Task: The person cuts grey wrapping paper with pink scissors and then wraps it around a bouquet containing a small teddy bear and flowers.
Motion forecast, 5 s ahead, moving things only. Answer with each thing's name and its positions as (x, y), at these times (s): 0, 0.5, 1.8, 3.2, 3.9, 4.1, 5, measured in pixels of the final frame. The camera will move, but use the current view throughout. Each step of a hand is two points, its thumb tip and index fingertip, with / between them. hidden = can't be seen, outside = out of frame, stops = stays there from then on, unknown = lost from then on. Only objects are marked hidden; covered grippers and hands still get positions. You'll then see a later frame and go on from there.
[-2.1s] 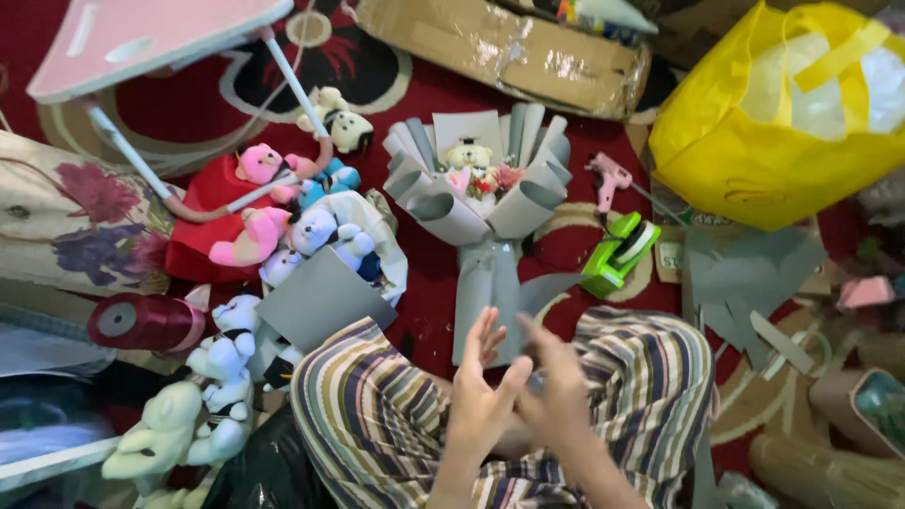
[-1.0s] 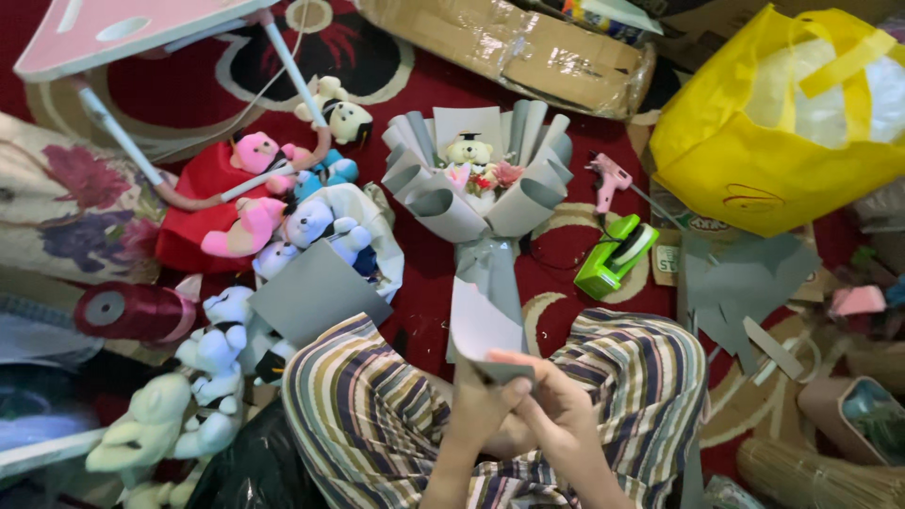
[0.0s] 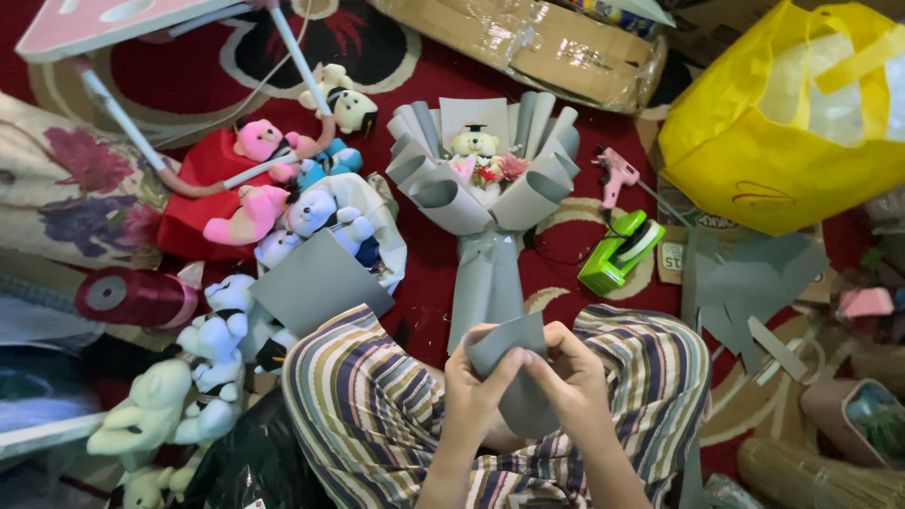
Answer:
grey wrapping paper sheet: (518, 373) (519, 374) (525, 364) (522, 294) (526, 296) (526, 293) (527, 289)
left hand: (520, 350)/(513, 338) (527, 347)/(526, 346) (523, 312)/(521, 312) (499, 248)/(488, 252) (503, 263)/(504, 242) stops
right hand: (524, 350)/(528, 360) (534, 343)/(529, 336) (523, 315)/(523, 313) (505, 247)/(507, 250) (507, 250)/(508, 255) (505, 247)/(506, 251) (531, 349)/(537, 335)

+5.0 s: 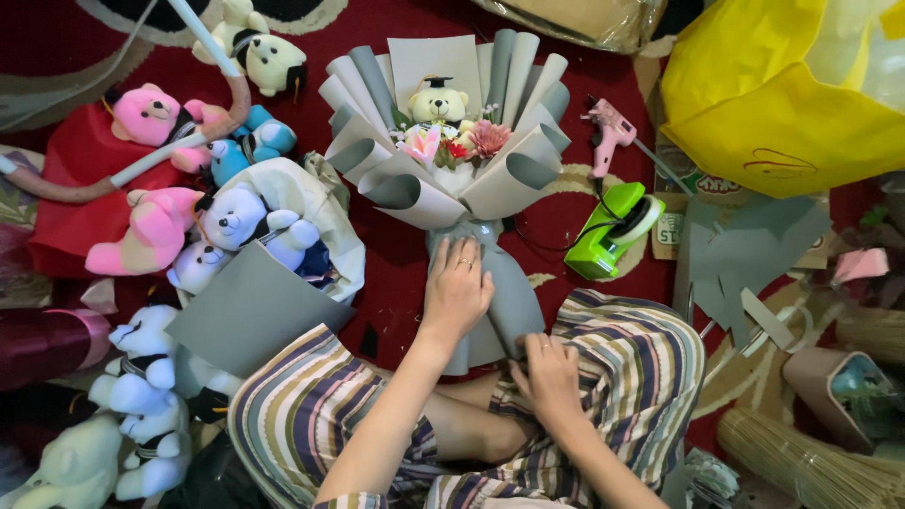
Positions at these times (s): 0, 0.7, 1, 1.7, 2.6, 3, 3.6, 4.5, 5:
grey wrapping paper sheet: (509, 297) (510, 295) (512, 298) (515, 298) (514, 300) (512, 301) (511, 298) (499, 318) (495, 321)
left hand: (486, 275)/(476, 242) (485, 273)/(472, 241) (489, 278)/(474, 243) (483, 272)/(470, 245) (482, 273)/(471, 245) (482, 277)/(470, 247) (480, 276)/(469, 245) (475, 284)/(471, 266) (471, 283)/(460, 248)
right hand: (515, 362)/(522, 348) (517, 362)/(516, 348) (535, 335)/(537, 325) (617, 242)/(638, 240) (577, 292)/(584, 290) (585, 275)/(589, 284) (578, 294)/(582, 293) (455, 239)/(462, 240) (450, 239)/(457, 239)

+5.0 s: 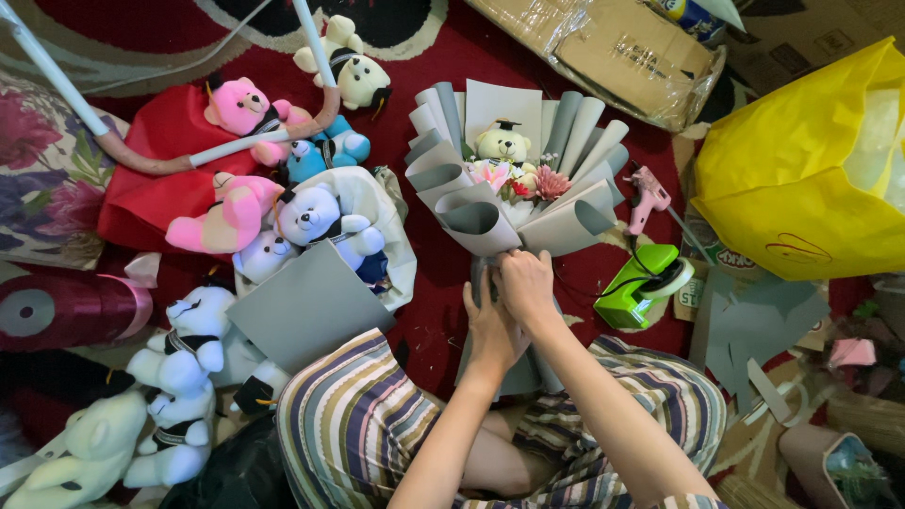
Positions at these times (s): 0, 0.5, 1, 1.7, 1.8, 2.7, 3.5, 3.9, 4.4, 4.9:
grey wrapping paper sheet: (539, 353) (550, 349) (554, 341) (556, 340) (557, 340) (544, 334) stops
left hand: (524, 314)/(515, 279) (528, 313)/(521, 283) (524, 312)/(521, 280) (524, 312)/(522, 283) (524, 312)/(522, 284) (517, 307)/(501, 273) (498, 298)/(478, 268) (466, 285)/(456, 270) (285, 358)/(269, 336) (269, 313)/(247, 323)
right hand: (496, 270)/(503, 270) (535, 281)/(532, 274) (540, 277)/(542, 263) (543, 274)/(555, 264) (543, 273)/(556, 264) (534, 272)/(553, 268) (528, 272)/(529, 271) (527, 274)/(530, 276) (609, 330)/(602, 326) (627, 386)/(619, 380)

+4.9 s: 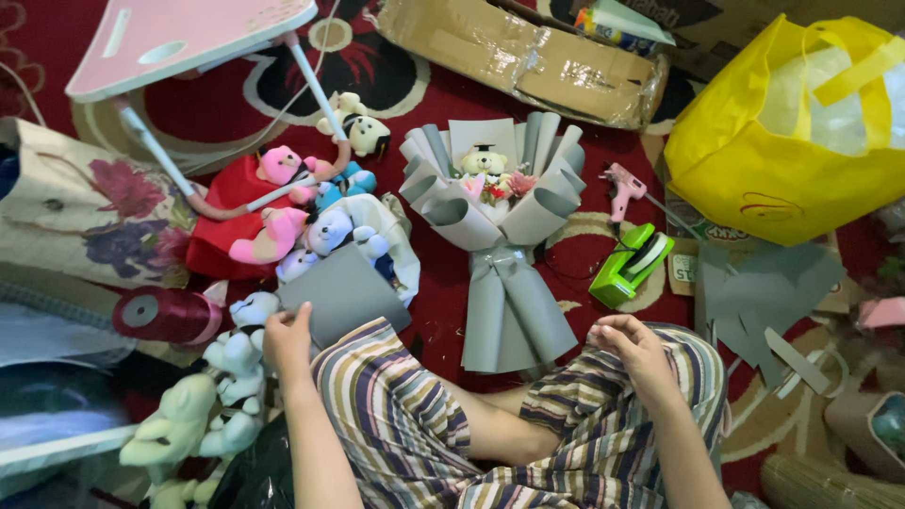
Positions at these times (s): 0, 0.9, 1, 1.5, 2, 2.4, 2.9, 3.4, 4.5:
grey wrapping paper sheet: (342, 294) (331, 300) (437, 306) (545, 327) (553, 395) (561, 408) (555, 376) (547, 372) (499, 333)
left hand: (308, 302)/(292, 315) (388, 315)/(378, 318) (497, 345)/(488, 344) (502, 347)/(476, 290) (534, 351)/(540, 354) (561, 350)/(556, 327) (538, 336)/(536, 333) (538, 335)/(540, 331) (515, 299)/(518, 299)
right hand: (604, 326)/(598, 324) (537, 358)/(534, 345) (504, 387)/(508, 324) (589, 355)/(576, 337) (598, 332)/(583, 332) (572, 342)/(570, 320) (588, 331)/(566, 317) (583, 331)/(573, 320) (519, 290)/(525, 283)

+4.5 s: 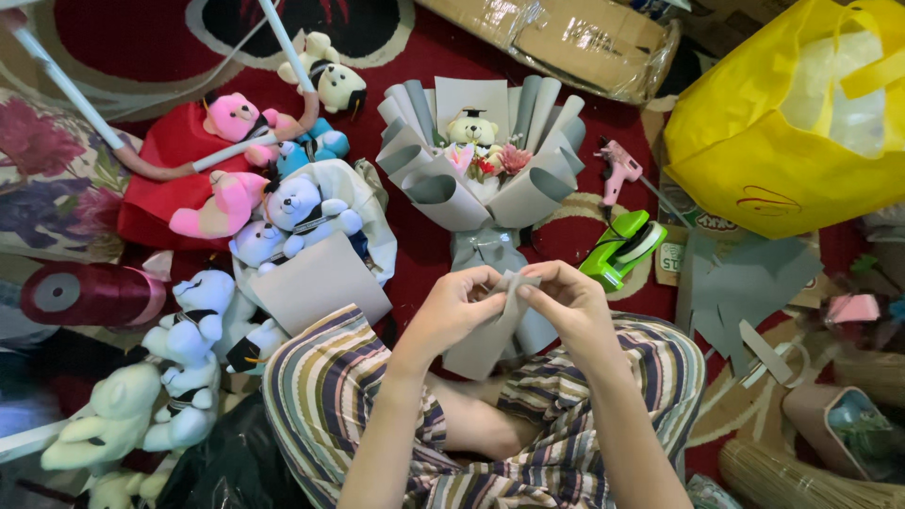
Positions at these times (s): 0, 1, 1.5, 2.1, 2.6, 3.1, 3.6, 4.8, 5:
grey wrapping paper sheet: (488, 332) (461, 300) (467, 297) (468, 309) (447, 302) (446, 301) (466, 292) (456, 300) (457, 301)
left hand: (509, 298)/(513, 297) (482, 246)/(482, 250) (475, 234)/(469, 239) (489, 245)/(491, 232) (497, 250)/(491, 232) (497, 261)/(490, 237) (458, 244)/(457, 250) (463, 244)/(461, 241) (464, 244)/(467, 236)
right hand: (515, 289)/(522, 280) (498, 247)/(489, 234) (499, 243)/(491, 233) (499, 244)/(489, 229) (499, 253)/(488, 236) (507, 255)/(491, 237) (493, 250)/(489, 240) (486, 252)/(480, 235) (489, 253)/(480, 234)

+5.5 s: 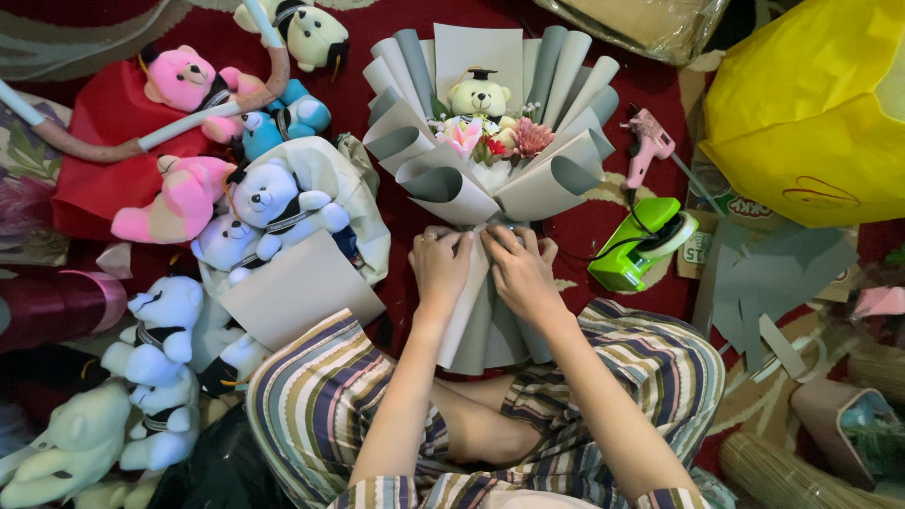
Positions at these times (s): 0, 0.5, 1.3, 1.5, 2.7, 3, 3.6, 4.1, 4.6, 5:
grey wrapping paper sheet: (464, 308) (466, 313) (435, 308) (437, 310) (459, 295) (480, 323) (479, 346) (466, 323) (460, 312) (461, 303)
left hand: (470, 236)/(467, 239) (469, 240)/(471, 239) (509, 265)/(487, 239) (510, 266)/(486, 239) (466, 275)/(457, 242) (504, 297)/(496, 300) (499, 292)/(499, 309) (495, 273)/(498, 268) (484, 241)/(485, 244) (478, 238)/(475, 240)
right hand: (500, 262)/(483, 236) (502, 268)/(484, 239) (548, 273)/(530, 248) (600, 280)/(588, 260) (507, 275)/(508, 263) (522, 289)/(522, 269) (529, 298)/(528, 285) (502, 274)/(510, 261) (490, 238)/(503, 222) (494, 233)/(497, 227)

